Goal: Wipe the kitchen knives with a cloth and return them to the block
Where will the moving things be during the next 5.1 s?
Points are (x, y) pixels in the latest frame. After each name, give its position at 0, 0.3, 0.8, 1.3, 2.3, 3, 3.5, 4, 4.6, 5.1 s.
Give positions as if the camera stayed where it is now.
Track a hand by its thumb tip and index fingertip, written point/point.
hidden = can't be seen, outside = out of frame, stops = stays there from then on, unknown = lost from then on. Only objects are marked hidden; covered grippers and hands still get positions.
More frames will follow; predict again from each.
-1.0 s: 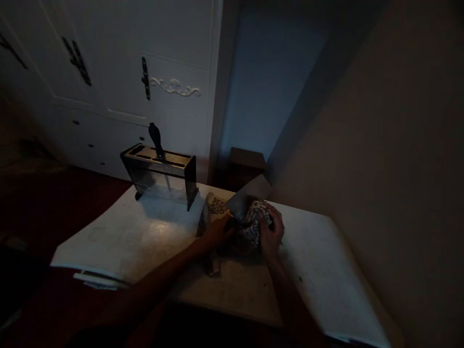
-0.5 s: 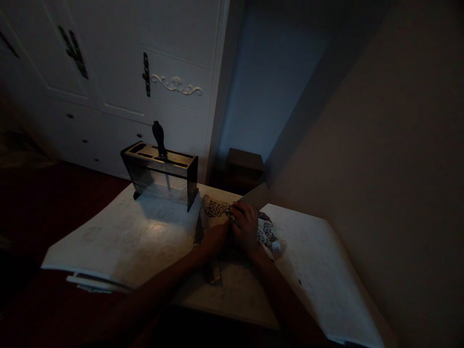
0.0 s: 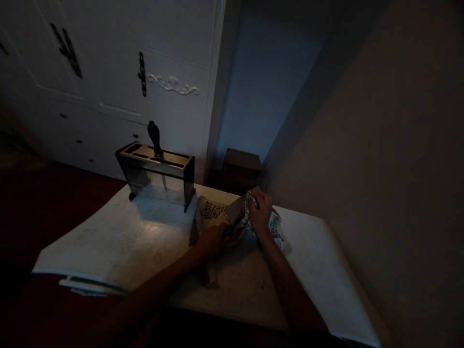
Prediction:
black-handled cleaver: (240, 207) (238, 208) (237, 204) (234, 195) (236, 200) (232, 200) (231, 196) (229, 196) (230, 197) (236, 203)
patterned cloth: (245, 225) (246, 224) (248, 225) (266, 223) (260, 222) (262, 226) (259, 226) (262, 226) (261, 226) (250, 229)
left hand: (227, 238)/(226, 230) (226, 237)/(225, 230) (227, 231)/(227, 228) (225, 225)/(224, 224) (225, 234)/(223, 229) (223, 229)/(221, 224) (221, 226)/(220, 221) (220, 225)/(218, 221) (226, 225)/(223, 226) (225, 230)/(222, 231)
right hand: (252, 199)/(249, 193) (257, 200)/(256, 195) (260, 205)/(258, 205) (300, 203)/(292, 205) (227, 216)/(223, 210) (230, 223)/(227, 219) (232, 219)/(232, 217) (231, 225)/(234, 214) (232, 225)/(230, 217) (246, 213)/(250, 209)

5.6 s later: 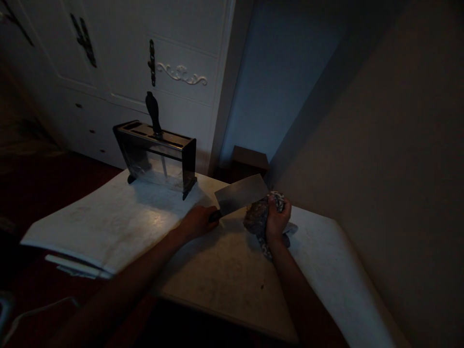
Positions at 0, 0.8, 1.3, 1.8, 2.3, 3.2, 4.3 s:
black-handled cleaver: (236, 198) (235, 210) (233, 199) (231, 194) (241, 195) (244, 206) (235, 196)
patterned cloth: (263, 220) (269, 224) (266, 222) (262, 222) (259, 223) (249, 224) (253, 228)
right hand: (272, 197)/(277, 198) (276, 199)/(272, 199) (272, 199)/(269, 199) (269, 199)/(268, 199) (229, 215)/(231, 209) (250, 203)/(257, 206) (247, 218)/(254, 201)

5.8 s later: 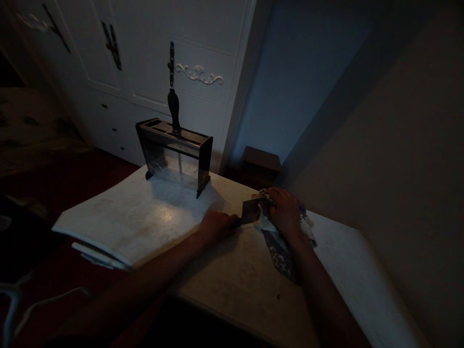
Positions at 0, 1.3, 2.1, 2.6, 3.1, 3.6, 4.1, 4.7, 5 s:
black-handled cleaver: (253, 210) (255, 205) (239, 189) (249, 190) (252, 192) (248, 190) (253, 194) (247, 190) (249, 192)
patterned cloth: (277, 236) (290, 238) (277, 226) (269, 225) (275, 224) (271, 225) (278, 226) (272, 226) (270, 227)
left hand: (234, 229)/(234, 221) (234, 226)/(235, 222) (237, 210)/(226, 215) (234, 214)/(229, 218) (234, 218)/(221, 226) (232, 216)/(226, 219) (238, 224)/(225, 230) (235, 212)/(225, 220) (234, 212)/(224, 221)
right hand: (274, 205)/(264, 191) (296, 209)/(292, 198) (285, 205)/(294, 191) (267, 214)/(268, 197) (249, 217)/(241, 213) (259, 219)/(249, 206) (245, 220)/(238, 213) (266, 215)/(258, 200) (271, 205)/(275, 197)

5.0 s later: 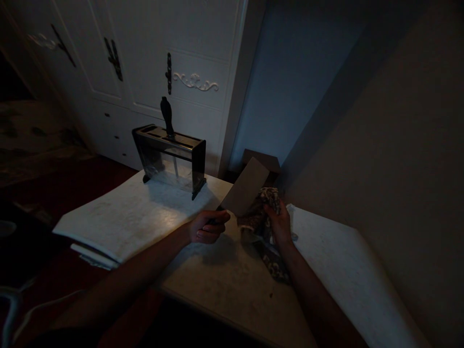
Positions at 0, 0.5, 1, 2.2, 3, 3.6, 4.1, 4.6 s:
black-handled cleaver: (241, 192) (244, 196) (249, 194) (246, 199) (250, 210) (247, 200) (244, 187) (252, 190)
patterned cloth: (263, 226) (258, 233) (256, 232) (260, 223) (277, 224) (276, 223) (258, 229) (251, 241)
left hand: (227, 212)/(217, 221) (229, 219)/(215, 227) (235, 213)/(230, 221) (231, 209)/(228, 219) (237, 220)/(230, 226) (233, 212)/(226, 219) (228, 201)/(227, 214) (231, 201)/(231, 220)
right hand: (264, 205)/(268, 197) (256, 207)/(257, 199) (260, 204)/(262, 201) (255, 217)/(258, 203) (271, 208)/(274, 192) (277, 203)/(279, 200) (259, 206)/(260, 201) (246, 213)/(245, 206)

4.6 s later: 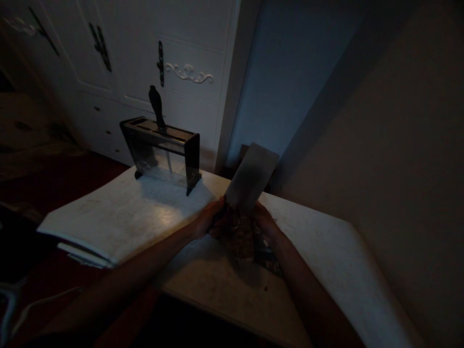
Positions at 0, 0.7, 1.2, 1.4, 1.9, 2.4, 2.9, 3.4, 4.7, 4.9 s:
black-handled cleaver: (247, 185) (254, 190) (236, 174) (239, 172) (238, 168) (241, 160) (256, 172) (258, 177) (262, 183) (262, 184)
patterned cloth: (246, 236) (248, 243) (241, 238) (238, 231) (252, 223) (251, 220) (245, 224) (242, 224) (244, 215) (244, 213)
left hand: (225, 196)/(226, 216) (233, 203)/(230, 219) (216, 192)/(221, 207) (221, 197)/(222, 204) (219, 198)/(221, 199) (227, 199)/(225, 194) (235, 206)/(235, 200) (245, 216)/(244, 203) (249, 229)/(248, 228) (251, 231)/(252, 224)
right hand: (241, 209)/(240, 201) (246, 218)/(241, 216) (244, 211)/(240, 208) (245, 204)/(243, 202) (267, 194)/(272, 195) (263, 197)/(263, 201) (243, 212)/(244, 202) (233, 217)/(239, 207) unknown

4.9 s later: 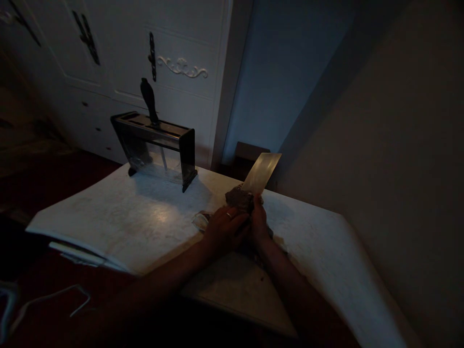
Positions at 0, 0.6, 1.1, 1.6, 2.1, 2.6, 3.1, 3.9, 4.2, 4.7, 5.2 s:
black-handled cleaver: (257, 179) (256, 180) (256, 186) (246, 197) (223, 201) (204, 191) (155, 156) (103, 38) (130, 58) (142, 76) hidden
patterned cloth: (240, 208) (240, 212) (241, 222) (241, 230) (237, 229) (235, 222) (236, 219) (236, 217) (237, 216) stops
left hand: (248, 225)/(248, 218) (237, 220)/(235, 211) (231, 217)/(230, 209) (218, 222)/(225, 207) (190, 217)/(180, 201) (152, 192)/(150, 186) (53, 134)/(52, 129) outside outside outside unknown
right hand: (257, 192)/(243, 196) (237, 202)/(239, 200) (247, 198)/(240, 200) (253, 194)/(248, 199) (247, 197)/(245, 198) stops

